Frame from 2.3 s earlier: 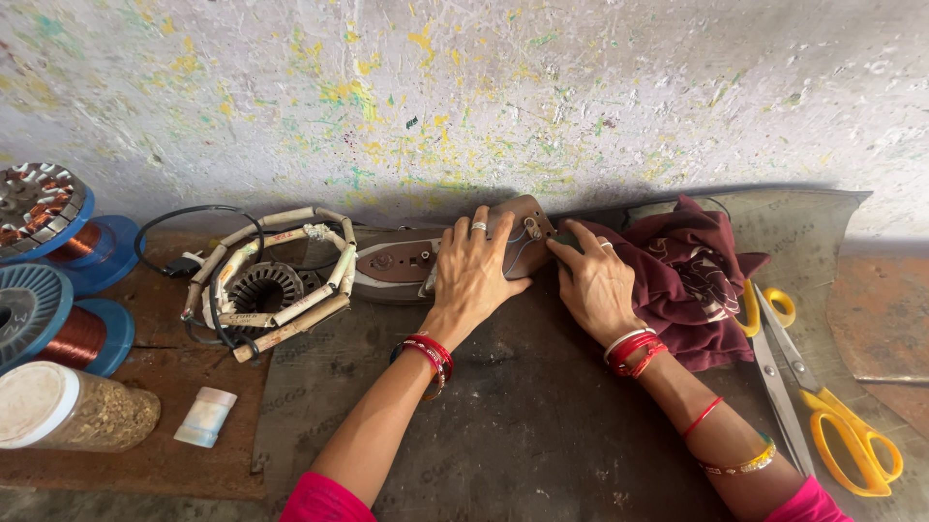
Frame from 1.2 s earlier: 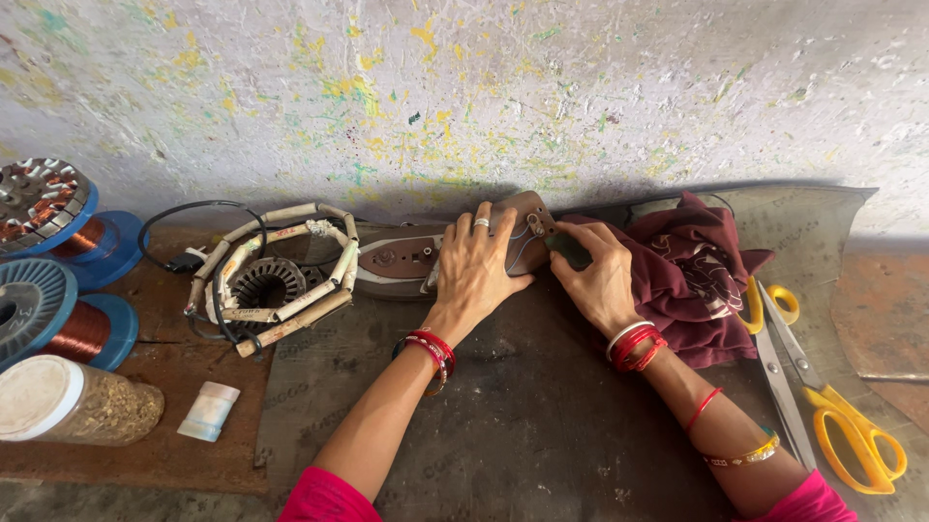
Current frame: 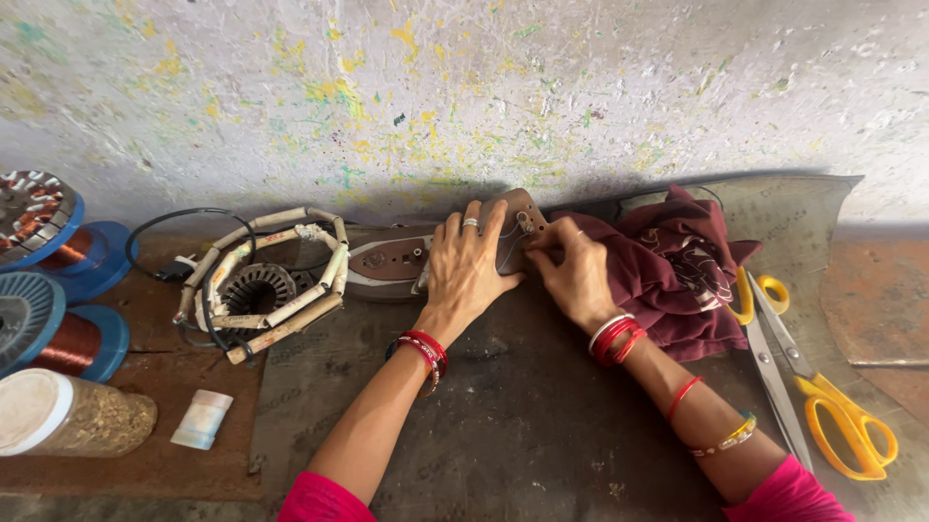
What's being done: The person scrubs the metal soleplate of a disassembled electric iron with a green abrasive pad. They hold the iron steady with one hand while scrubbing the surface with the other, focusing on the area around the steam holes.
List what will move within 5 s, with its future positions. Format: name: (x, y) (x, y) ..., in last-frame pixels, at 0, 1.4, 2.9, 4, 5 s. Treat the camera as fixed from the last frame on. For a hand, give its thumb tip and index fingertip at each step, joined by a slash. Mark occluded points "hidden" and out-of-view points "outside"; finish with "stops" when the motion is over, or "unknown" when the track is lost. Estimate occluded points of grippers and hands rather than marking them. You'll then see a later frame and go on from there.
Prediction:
green abrasive pad: (549, 254) (545, 262) (556, 262) (568, 230) (570, 225)
right hand: (532, 250)/(543, 239) (526, 263)/(542, 264) (537, 260)/(553, 264) (556, 236)/(559, 221) (564, 232)/(561, 222)

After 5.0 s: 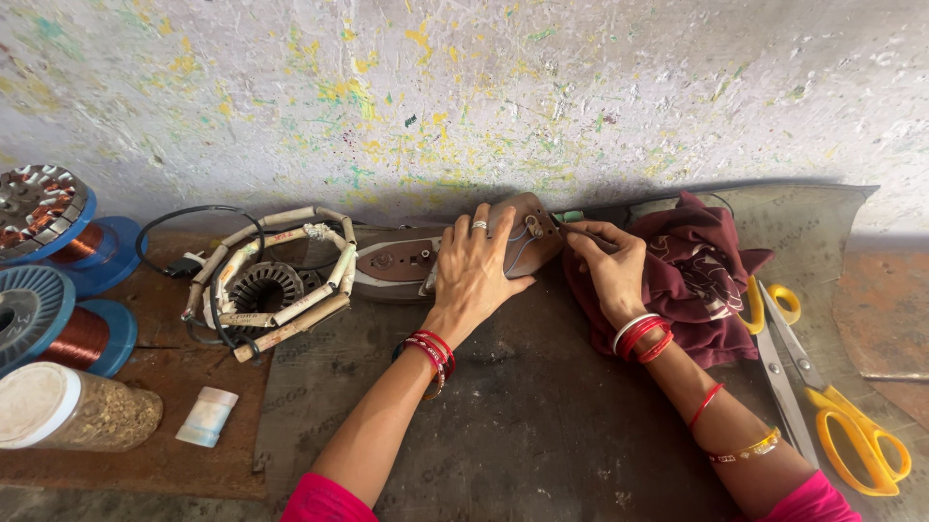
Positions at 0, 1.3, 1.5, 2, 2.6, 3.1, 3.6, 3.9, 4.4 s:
green abrasive pad: (581, 229) (586, 235) (584, 235) (580, 233) (581, 235) (581, 237) (579, 248) (561, 247) (557, 250)
right hand: (573, 236)/(571, 226) (568, 231)/(572, 222) (565, 233)/(570, 222) (564, 236)/(571, 220) (562, 237)/(567, 223) (562, 238)/(567, 224) (557, 249)/(559, 240) (551, 256)/(559, 241) (553, 260)/(553, 242)

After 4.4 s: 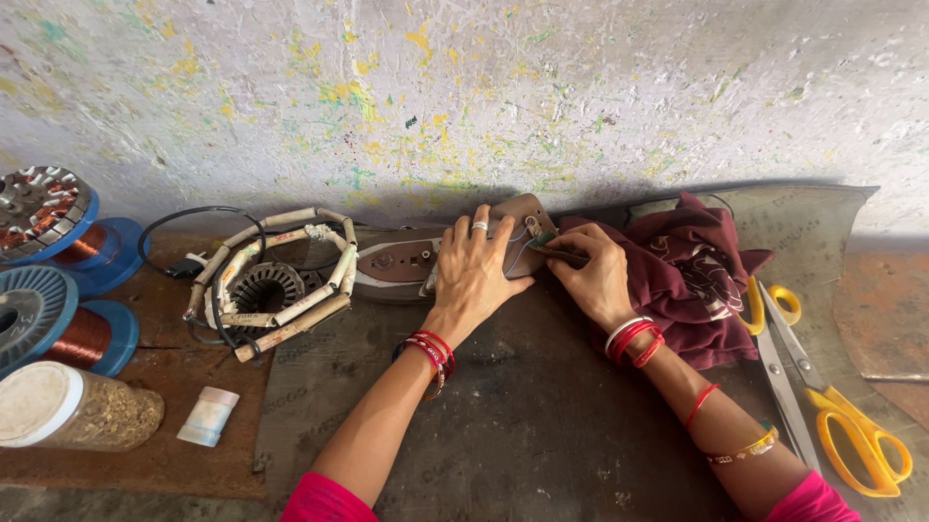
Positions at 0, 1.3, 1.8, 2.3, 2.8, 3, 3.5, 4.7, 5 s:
green abrasive pad: (557, 251) (579, 238) (565, 240) (574, 238) (573, 235) (573, 239) (549, 247) (534, 259) (534, 258)
right hand: (554, 261)/(553, 242) (569, 238)/(570, 217) (564, 242)/(561, 219) (569, 237)/(562, 217) (573, 236)/(571, 212) (573, 240)/(564, 218) (566, 264)/(548, 250) (556, 280)/(536, 262) (555, 279)/(537, 261)

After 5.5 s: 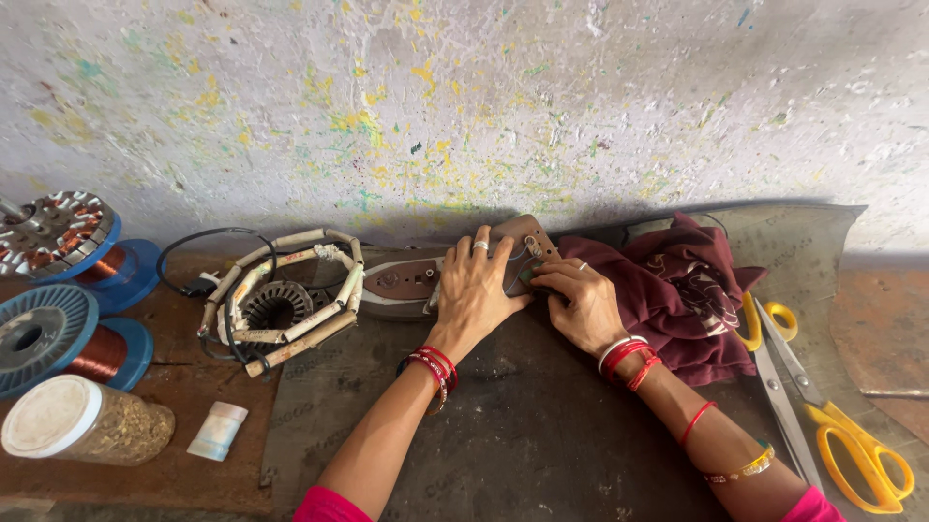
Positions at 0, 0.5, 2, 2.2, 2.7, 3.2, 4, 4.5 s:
green abrasive pad: (534, 277) (534, 274) (530, 279) (521, 276) (518, 272) (517, 270) (583, 252) (556, 249)
right hand: (556, 296)/(538, 279) (554, 295)/(536, 277) (549, 295)/(531, 277) (541, 298)/(520, 283) (543, 304)/(518, 282) (546, 297)/(524, 271) (582, 253)/(581, 235) (560, 258)/(562, 250)

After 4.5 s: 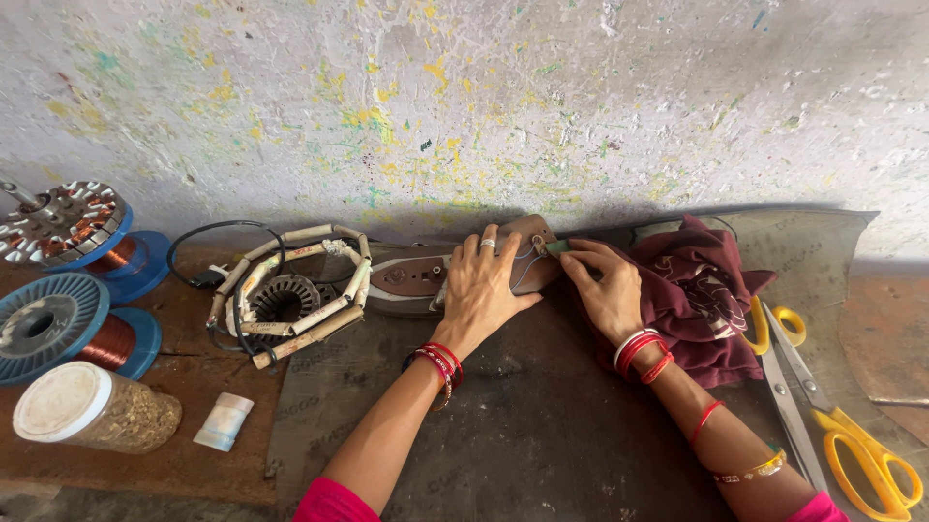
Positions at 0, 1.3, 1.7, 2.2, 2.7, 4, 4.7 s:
green abrasive pad: (563, 249) (577, 254) (575, 255) (580, 263) (591, 264) (584, 266) (579, 266)
left hand: (535, 301)/(513, 233) (535, 302)/(511, 233) (535, 300)/(512, 233) (535, 301)/(512, 233) (529, 295)/(510, 223) (527, 308)/(528, 239) (529, 308)/(534, 237)
right hand: (567, 258)/(569, 250) (565, 273)/(580, 232) (569, 267)/(582, 231) (575, 259)/(586, 227) (597, 246)/(600, 231) (584, 253)/(595, 233) (569, 258)/(582, 243)

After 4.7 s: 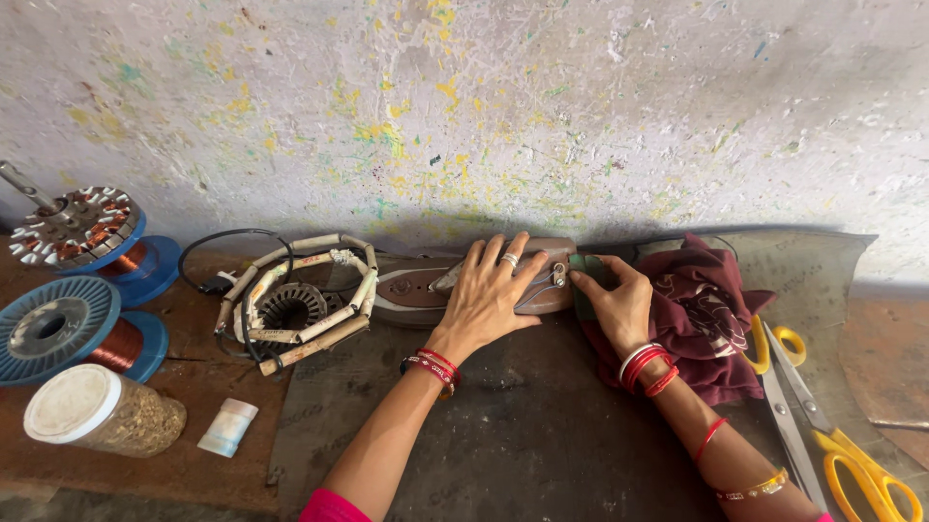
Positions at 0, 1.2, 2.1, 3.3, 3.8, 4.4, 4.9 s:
green abrasive pad: (586, 281) (590, 285) (588, 287) (588, 282) (589, 280) (586, 279) (546, 359)
left hand: (536, 322)/(542, 252) (537, 320)/(544, 246) (537, 321)/(543, 249) (536, 322)/(544, 256) (531, 322)/(530, 246) (531, 323)/(519, 247) (531, 320)/(516, 248)
right hand: (576, 274)/(590, 259) (589, 263)/(592, 261) (582, 272)/(592, 261) (583, 272)/(592, 258) (588, 266)/(594, 259) (587, 264)/(591, 256) (562, 311)/(560, 287)

